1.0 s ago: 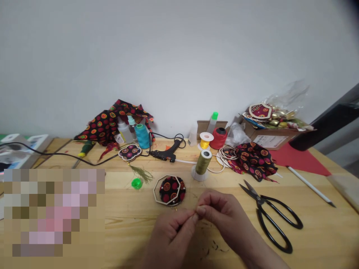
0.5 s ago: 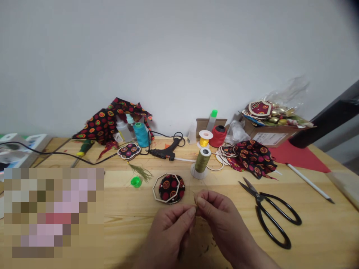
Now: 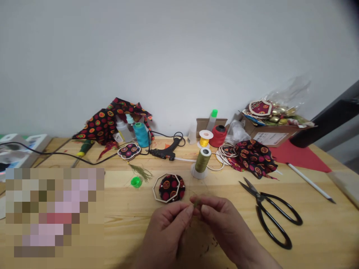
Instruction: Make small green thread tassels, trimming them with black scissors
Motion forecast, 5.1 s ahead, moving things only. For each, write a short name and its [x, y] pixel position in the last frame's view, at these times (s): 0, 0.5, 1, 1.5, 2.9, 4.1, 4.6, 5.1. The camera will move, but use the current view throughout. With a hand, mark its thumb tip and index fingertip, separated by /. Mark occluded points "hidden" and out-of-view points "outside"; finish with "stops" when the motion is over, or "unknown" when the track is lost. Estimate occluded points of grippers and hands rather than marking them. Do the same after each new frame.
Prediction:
green thread tassel bundle: [195, 208] [197, 210] [196, 214] [189, 212] [181, 195] [191, 202] [194, 200] [190, 202]
left hand: [195, 205]/[200, 217] [200, 213]/[205, 227] [204, 212]/[206, 228] [194, 205]/[193, 209] [166, 197]/[160, 193] [137, 196]/[139, 188] [196, 195]/[207, 204] [193, 201]/[196, 209]
right hand: [199, 207]/[192, 200] [195, 209]/[200, 213] [195, 211]/[199, 218] [197, 202]/[186, 187] [207, 194]/[205, 197] [205, 192]/[204, 199] [198, 196]/[196, 209] [194, 198]/[189, 204]

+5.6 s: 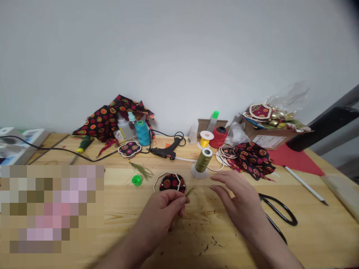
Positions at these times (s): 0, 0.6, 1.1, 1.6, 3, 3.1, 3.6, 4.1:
green thread tassel bundle: [186, 199] [178, 193] [186, 195] [191, 194] [190, 196] [190, 193] [195, 196] [198, 197]
left hand: [189, 197]/[190, 206] [182, 187]/[183, 197] [189, 190]/[192, 193] [194, 192]/[196, 197] [199, 192]/[198, 193] [199, 192]/[198, 194] [200, 198]/[200, 213] [200, 201]/[201, 222]
right hand: [211, 188]/[206, 186] [209, 200]/[202, 205] [198, 194]/[197, 200] [195, 194]/[194, 200] [195, 202]/[189, 206] [196, 200]/[191, 202] [194, 196]/[197, 211] [195, 197]/[199, 212]

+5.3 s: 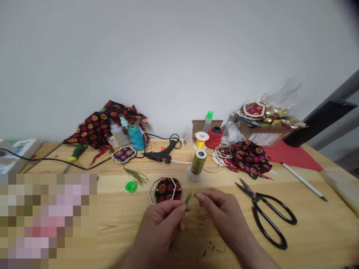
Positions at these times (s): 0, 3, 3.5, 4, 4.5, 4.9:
black scissors: [265, 209] [217, 237] [240, 239] [247, 221] [253, 208] [251, 208]
green thread tassel bundle: [184, 207] [174, 221] [169, 207] [169, 206] [170, 208] [184, 210]
left hand: [187, 204]/[186, 222] [179, 219]/[177, 240] [171, 208]/[171, 217] [171, 210]/[171, 215] [172, 210]/[173, 215] [184, 211]/[183, 235]
right hand: [199, 194]/[197, 206] [207, 260]/[218, 266] [249, 253]/[238, 241] unknown

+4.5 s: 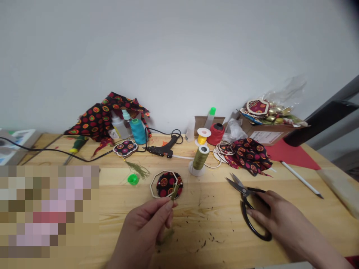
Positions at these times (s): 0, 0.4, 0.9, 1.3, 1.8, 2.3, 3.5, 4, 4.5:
green thread tassel bundle: [173, 200] [186, 203] [196, 209] [202, 210] [202, 205] [201, 202] [169, 195] [169, 195] [175, 195]
left hand: [174, 202]/[175, 207] [187, 203]/[186, 226] [197, 212]/[200, 237] [194, 219]/[201, 238] [188, 196]/[199, 179] [200, 206]/[208, 208] [172, 197]/[173, 199] [173, 197]/[175, 201] [178, 195]/[181, 198]
right hand: [251, 205]/[251, 199] [221, 208]/[212, 203] [194, 211]/[199, 214] [208, 193]/[217, 204] [203, 202]/[208, 211] [198, 201]/[205, 211] [207, 147]/[207, 155] [298, 43]/[332, 24] unknown

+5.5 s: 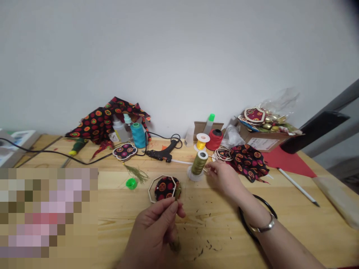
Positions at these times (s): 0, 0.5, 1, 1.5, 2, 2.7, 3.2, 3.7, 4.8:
green thread tassel bundle: [177, 202] [175, 201] [171, 200] [167, 198] [189, 199] [175, 195] [185, 191] [188, 197] [191, 200]
left hand: [181, 201]/[183, 207] [178, 201]/[181, 207] [176, 202]/[179, 206] [171, 198]/[176, 200] [190, 200]/[196, 205] [179, 194]/[182, 195] [187, 192]/[191, 190] [193, 198]/[193, 208] [198, 201]/[195, 211]

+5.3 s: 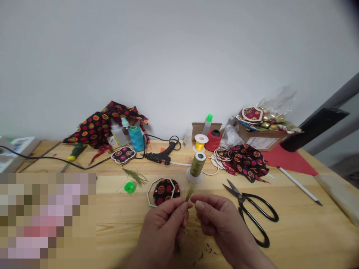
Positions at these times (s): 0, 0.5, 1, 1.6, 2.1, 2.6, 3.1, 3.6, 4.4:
green thread tassel bundle: [187, 200] [184, 200] [187, 203] [189, 204] [190, 207] [194, 212] [194, 213] [177, 198] [166, 195]
left hand: [193, 202]/[192, 213] [189, 200]/[191, 206] [193, 206]/[195, 217] [192, 207]/[190, 225] [193, 208]/[190, 228] [196, 212]/[194, 235] [198, 215]/[202, 226] [181, 200]/[184, 199] [163, 187]/[165, 178]
right hand: [195, 202]/[191, 201] [193, 211]/[195, 215] [194, 198]/[195, 204] [194, 198]/[195, 203] [193, 212]/[190, 213] [192, 210]/[196, 217] [190, 208]/[197, 218] [181, 203]/[170, 193] [190, 207]/[187, 220]

